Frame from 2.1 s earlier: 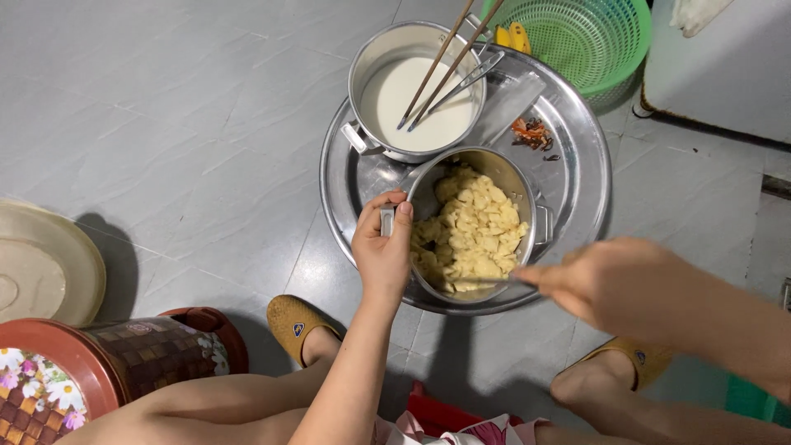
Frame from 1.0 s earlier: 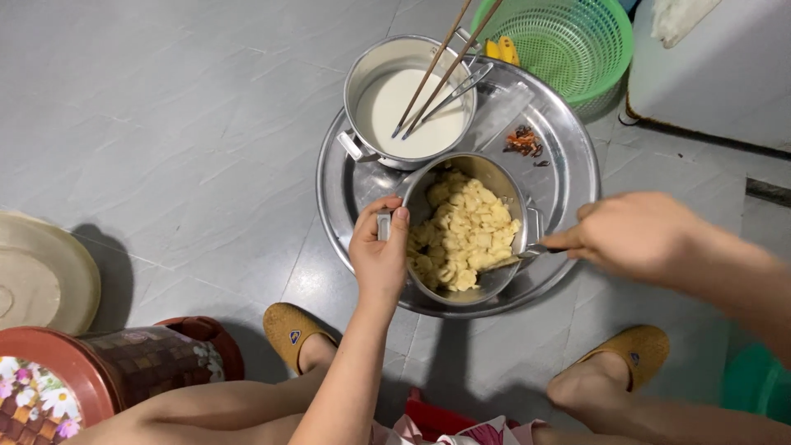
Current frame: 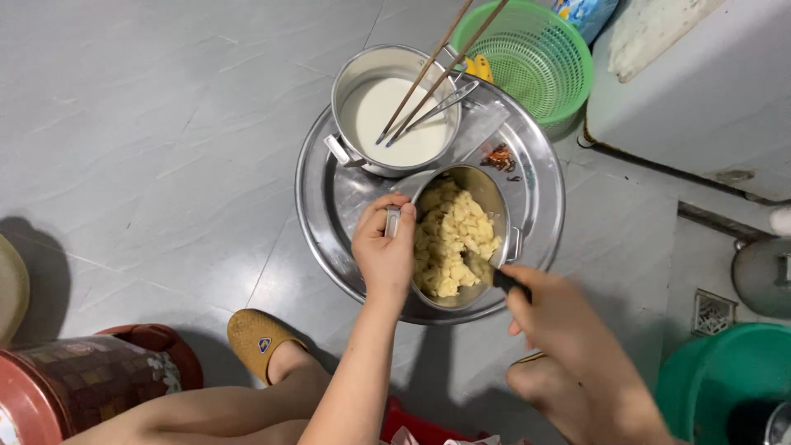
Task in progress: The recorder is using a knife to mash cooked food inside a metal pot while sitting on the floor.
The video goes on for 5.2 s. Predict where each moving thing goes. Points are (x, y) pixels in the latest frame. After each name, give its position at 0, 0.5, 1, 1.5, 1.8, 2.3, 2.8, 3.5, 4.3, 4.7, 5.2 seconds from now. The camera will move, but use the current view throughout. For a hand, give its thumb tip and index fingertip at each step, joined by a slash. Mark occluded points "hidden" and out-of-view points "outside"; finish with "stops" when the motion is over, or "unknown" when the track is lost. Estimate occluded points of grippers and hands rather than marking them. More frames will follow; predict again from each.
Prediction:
black-handled knife: (494, 276) (517, 284) (497, 287) (479, 289) (455, 286) (482, 281) (490, 260) (494, 269) (487, 271) (506, 283) (523, 296)
metal pot of yellow mashed food: (459, 236) (458, 238) (460, 242) (459, 243) (455, 239) (466, 234) (483, 220) (488, 224) (478, 224) (484, 226) (472, 224)
left hand: (407, 206)/(406, 210) (407, 204)/(407, 213) (407, 206)/(406, 211) (402, 211)/(403, 214) (399, 211)/(400, 221) (415, 195)/(413, 209) (444, 175)/(435, 190) (453, 189)/(450, 193) (426, 188)/(425, 195) (438, 189)/(435, 199) (418, 193)/(419, 202)
right hand: (509, 296)/(500, 278) (536, 329)/(520, 281) (502, 303)/(498, 282) (474, 304)/(472, 282) (457, 305)/(459, 278) (483, 299)/(484, 275) (494, 272)/(490, 254) (506, 293)/(499, 280) (504, 308)/(493, 275) (513, 301)/(508, 272) (530, 306)/(524, 279)

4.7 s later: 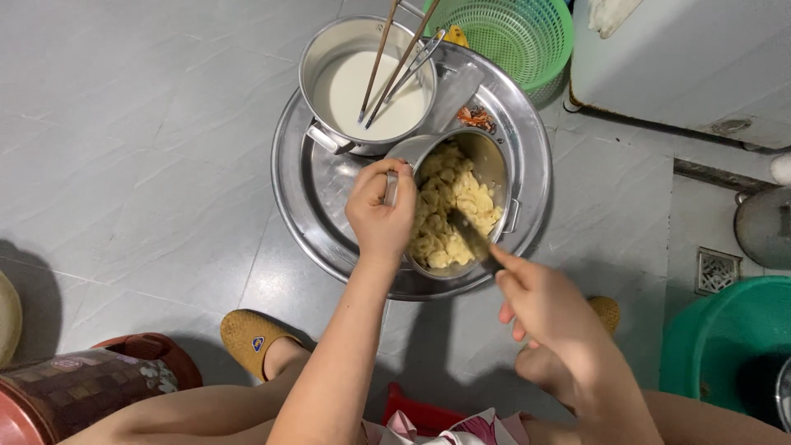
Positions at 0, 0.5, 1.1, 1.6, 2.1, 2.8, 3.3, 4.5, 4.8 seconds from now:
black-handled knife: (487, 260) (508, 272) (483, 246) (465, 251) (490, 243) (504, 233) (489, 246) (498, 215) (508, 226)
metal pot of yellow mashed food: (456, 203) (445, 202) (438, 201) (442, 204) (450, 205) stops
left hand: (405, 168)/(403, 179) (384, 174)/(388, 184) (368, 174)/(373, 175) (376, 175)/(380, 185) (392, 175)/(394, 185) (396, 174)/(396, 187) stops
right hand: (494, 277)/(489, 248) (514, 281)/(509, 254) (490, 275)/(481, 240) (485, 282)/(471, 255) (498, 274)/(494, 248) (511, 257)/(504, 229) (504, 268)/(496, 243) (502, 234)/(501, 204) (521, 252)/(516, 230)

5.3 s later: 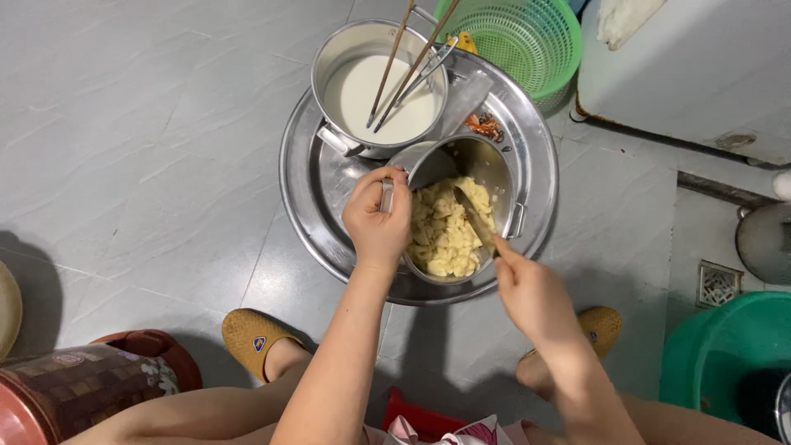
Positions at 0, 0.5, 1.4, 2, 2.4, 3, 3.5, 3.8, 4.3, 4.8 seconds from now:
black-handled knife: (489, 241) (486, 263) (490, 245) (484, 252) (478, 259) (479, 258) (478, 249) (466, 254) (479, 233) (493, 234)
right hand: (497, 259)/(494, 235) (495, 283)/(490, 264) (549, 259)/(500, 247) (534, 261)/(491, 244) (518, 269)/(483, 246) (514, 271)/(479, 245) (508, 266)/(472, 237) (499, 269)/(463, 243) (515, 245)/(479, 225) (532, 243)/(502, 229)

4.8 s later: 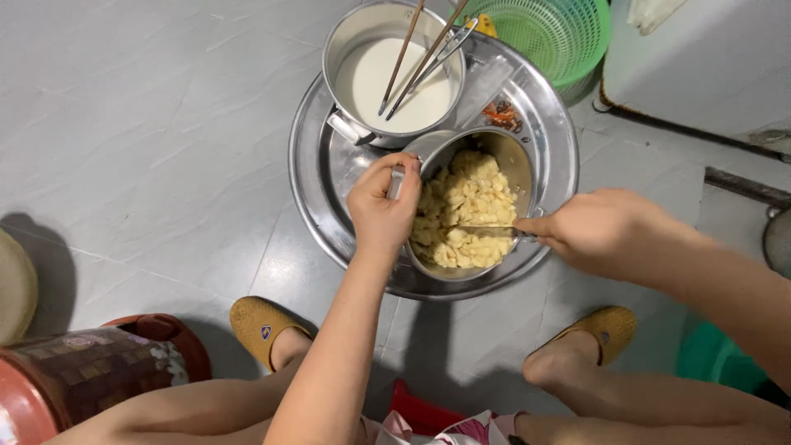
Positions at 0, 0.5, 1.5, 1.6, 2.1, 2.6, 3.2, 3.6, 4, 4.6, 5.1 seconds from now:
black-handled knife: (508, 230) (506, 236) (519, 198) (516, 196) (517, 211) (513, 229) (518, 221) (515, 215) (505, 215) (522, 204) (501, 221)
right hand: (550, 240)/(518, 224) (538, 246)/(511, 229) (571, 208)/(530, 199) (561, 214)/(523, 196) (578, 230)/(557, 202) (553, 249)/(519, 221) (552, 234)/(533, 218) (558, 239)/(538, 220) (543, 240)/(517, 213) (583, 221)/(555, 206) (560, 237)/(526, 223)

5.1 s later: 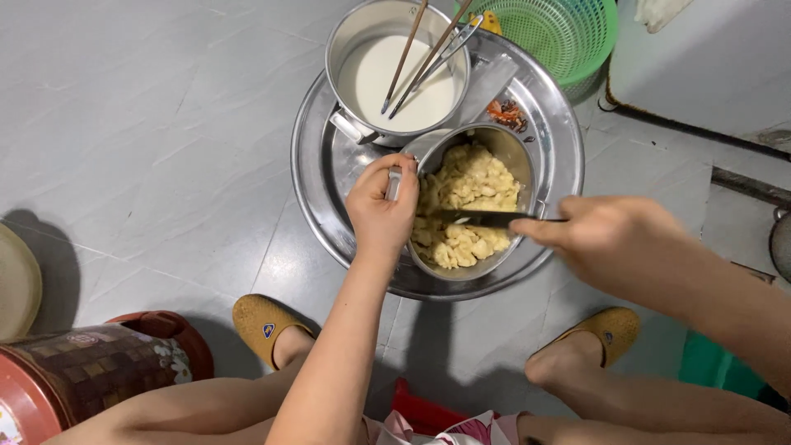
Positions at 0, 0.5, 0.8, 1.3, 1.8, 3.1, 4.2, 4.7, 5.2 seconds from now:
black-handled knife: (504, 220) (529, 191) (527, 189) (520, 194) (528, 198) (512, 237) (519, 237) (561, 175) (515, 232)
right hand: (563, 238)/(529, 223) (569, 222)/(552, 204) (571, 224)/(545, 200) (574, 226)/(540, 194) (592, 225)/(543, 197) (532, 255)/(507, 237) (552, 242)/(536, 236) (585, 191)/(568, 169) (544, 239)/(529, 226)

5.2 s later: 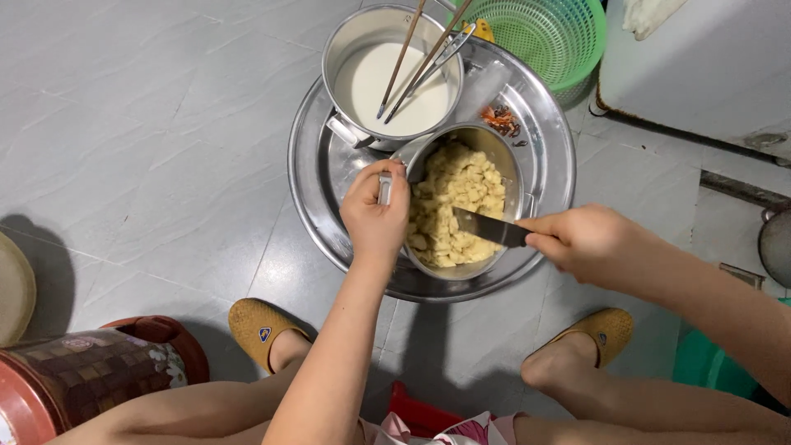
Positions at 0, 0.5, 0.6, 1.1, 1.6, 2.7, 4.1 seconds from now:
black-handled knife: (509, 234) (535, 200) (526, 229) (556, 220) (499, 232) (505, 252) (519, 248)
right hand: (538, 239)/(523, 227) (560, 209)/(546, 194) (547, 235)/(533, 224) (575, 231)/(568, 220) (529, 259)/(508, 232) (537, 259)/(514, 243) (529, 248)/(516, 245)

